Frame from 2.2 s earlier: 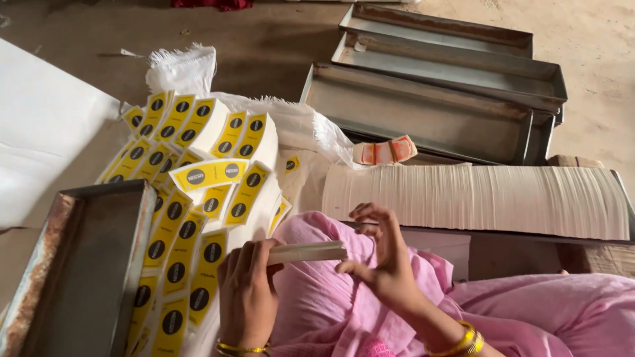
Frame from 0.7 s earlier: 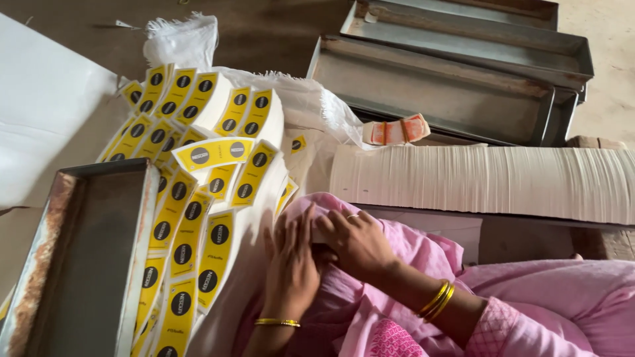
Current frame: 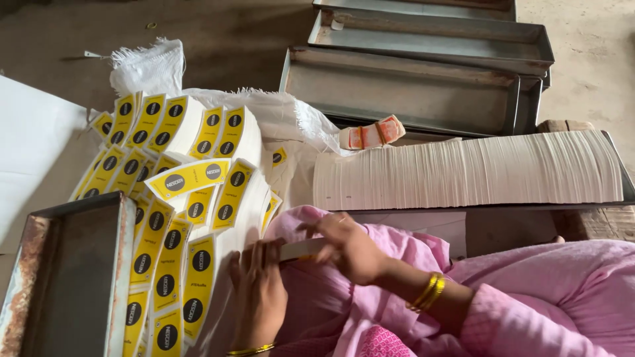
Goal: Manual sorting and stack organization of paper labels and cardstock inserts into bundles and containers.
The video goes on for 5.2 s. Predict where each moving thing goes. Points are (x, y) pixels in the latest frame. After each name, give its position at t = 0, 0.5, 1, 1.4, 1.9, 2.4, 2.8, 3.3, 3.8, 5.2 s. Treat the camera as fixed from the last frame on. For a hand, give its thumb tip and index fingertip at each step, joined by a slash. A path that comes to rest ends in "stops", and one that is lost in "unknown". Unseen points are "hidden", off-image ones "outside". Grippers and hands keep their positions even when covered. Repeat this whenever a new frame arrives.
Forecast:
stack of yellow Nescafe labels: (301, 250) (308, 253) (295, 257) (288, 259) (291, 260) (299, 239) outside outside outside (627, 170)
left hand: (278, 264)/(278, 241) (277, 267)/(282, 227) (279, 265)/(283, 245) (238, 271)/(235, 245) (267, 274)/(252, 243) (284, 238)/(284, 223) (498, 145)/(521, 102) (613, 161)/(622, 90) (615, 153)/(606, 80) (612, 158)/(588, 88)
right hand: (315, 258)/(305, 223) (354, 221)/(310, 213) (305, 272)/(296, 236) (302, 266)/(297, 241) (304, 266)/(299, 246) (334, 254)/(330, 238) outside outside outside outside

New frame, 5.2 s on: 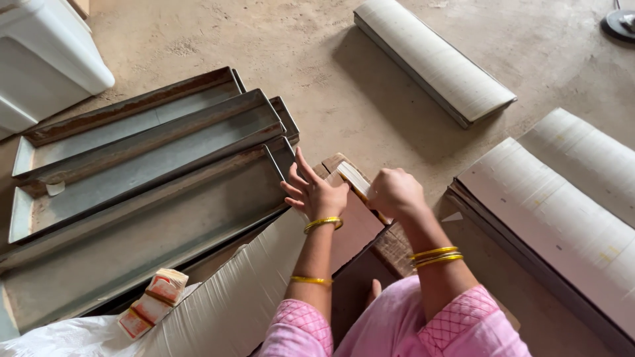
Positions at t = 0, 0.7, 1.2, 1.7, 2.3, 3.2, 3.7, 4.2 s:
stack of yellow Nescafe labels: (361, 188) (377, 189) (377, 188) (380, 182) (378, 182) (387, 193) (386, 195) (385, 199)
left hand: (347, 186)/(294, 148) (393, 214)/(354, 169) (406, 226)/(388, 179) (411, 217)/(413, 183) (412, 217)/(415, 186) (376, 175)/(373, 174) (376, 181)/(355, 157) (374, 206)/(342, 159)
right hand: (373, 193)/(377, 191) (369, 171)/(362, 167) (386, 169)/(384, 169) (395, 177)/(391, 174) (397, 184)/(391, 178) (387, 188)/(387, 184) (383, 185)/(377, 178) (384, 187)/(376, 179)

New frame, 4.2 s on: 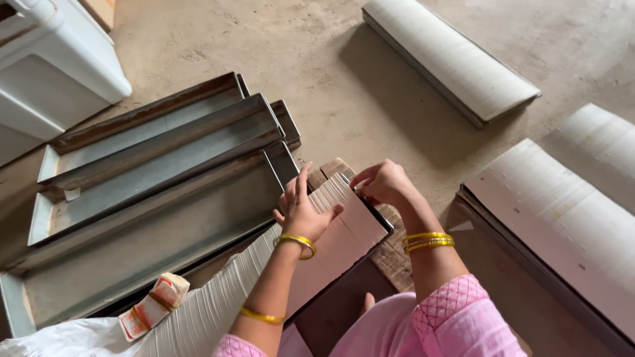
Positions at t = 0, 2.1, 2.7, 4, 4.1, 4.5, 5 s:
left hand: (347, 210)/(315, 164) outside outside outside outside outside outside

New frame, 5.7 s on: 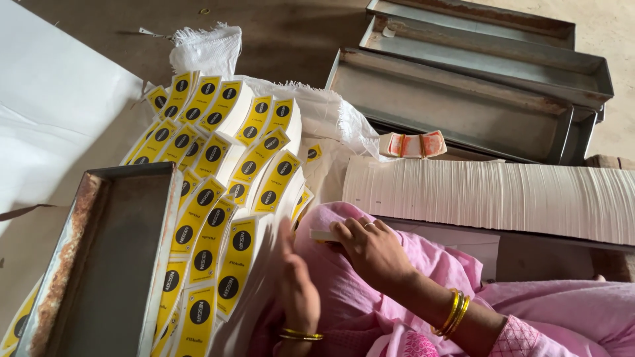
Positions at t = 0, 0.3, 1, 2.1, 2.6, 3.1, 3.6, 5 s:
thin stack of yellow Nescafe labels: (329, 237) (338, 227) (343, 237) (325, 238) (325, 229) (389, 214) outside outside
left hand: (300, 255)/(294, 224) (325, 250)/(319, 212) (319, 245)/(323, 217) (285, 260)/(286, 231) (318, 251)/(309, 222) unknown
right hand: (337, 245)/(337, 226) (340, 245)/(344, 230) (374, 227)/(359, 205) (341, 247)/(336, 226) (338, 254)/(333, 229) (418, 230)/(411, 227) outside outside

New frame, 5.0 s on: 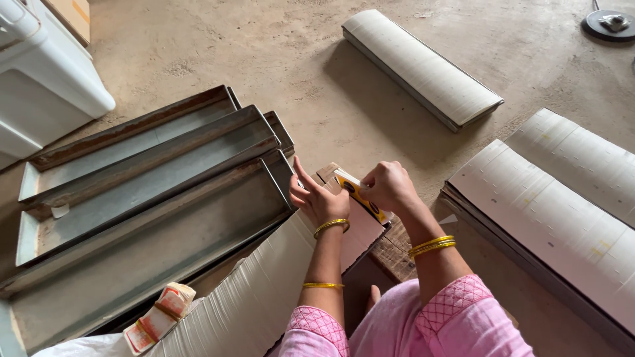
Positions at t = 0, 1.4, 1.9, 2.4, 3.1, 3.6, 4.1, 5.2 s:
thin stack of yellow Nescafe labels: (361, 196) (349, 191) (347, 192) (361, 199) (357, 193) (388, 189) (385, 184) (417, 316)
left hand: (345, 190)/(292, 158) (343, 189)/(302, 159) (343, 186)/(304, 159) (340, 191)/(301, 157) (346, 190)/(299, 159) (360, 182)/(350, 163) (363, 177)/(359, 168) (416, 323)/(392, 264)
right hand: (364, 190)/(362, 184) (354, 203)/(346, 177) (352, 202)/(347, 178) (353, 187)/(352, 184) (368, 198)/(367, 197) (408, 185)/(407, 185) (406, 196)/(398, 183) (451, 316)/(431, 279)

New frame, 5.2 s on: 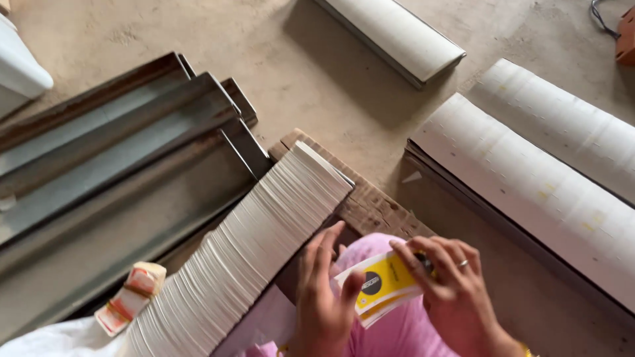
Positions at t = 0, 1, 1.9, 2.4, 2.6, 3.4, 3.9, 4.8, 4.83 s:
thin stack of yellow Nescafe labels: (385, 281) (373, 292) (408, 301) (403, 302) (396, 290) (405, 284) (416, 277) (394, 274) (392, 268)
left hand: (378, 290)/(353, 234) (307, 320)/(328, 265) (359, 302)/(376, 290) (368, 301)/(383, 288) (359, 296)/(376, 283) (381, 288)/(373, 255) (378, 280)/(377, 257) (369, 268)/(372, 259) (364, 261)/(368, 252)
right hand: (418, 276)/(396, 244) (402, 299)/(393, 279) (479, 278)/(477, 275) (424, 316)/(416, 295) (428, 296)/(418, 280) (423, 298)/(417, 285) (545, 288)/(445, 255) (422, 285)/(414, 269) (421, 277)/(413, 262)

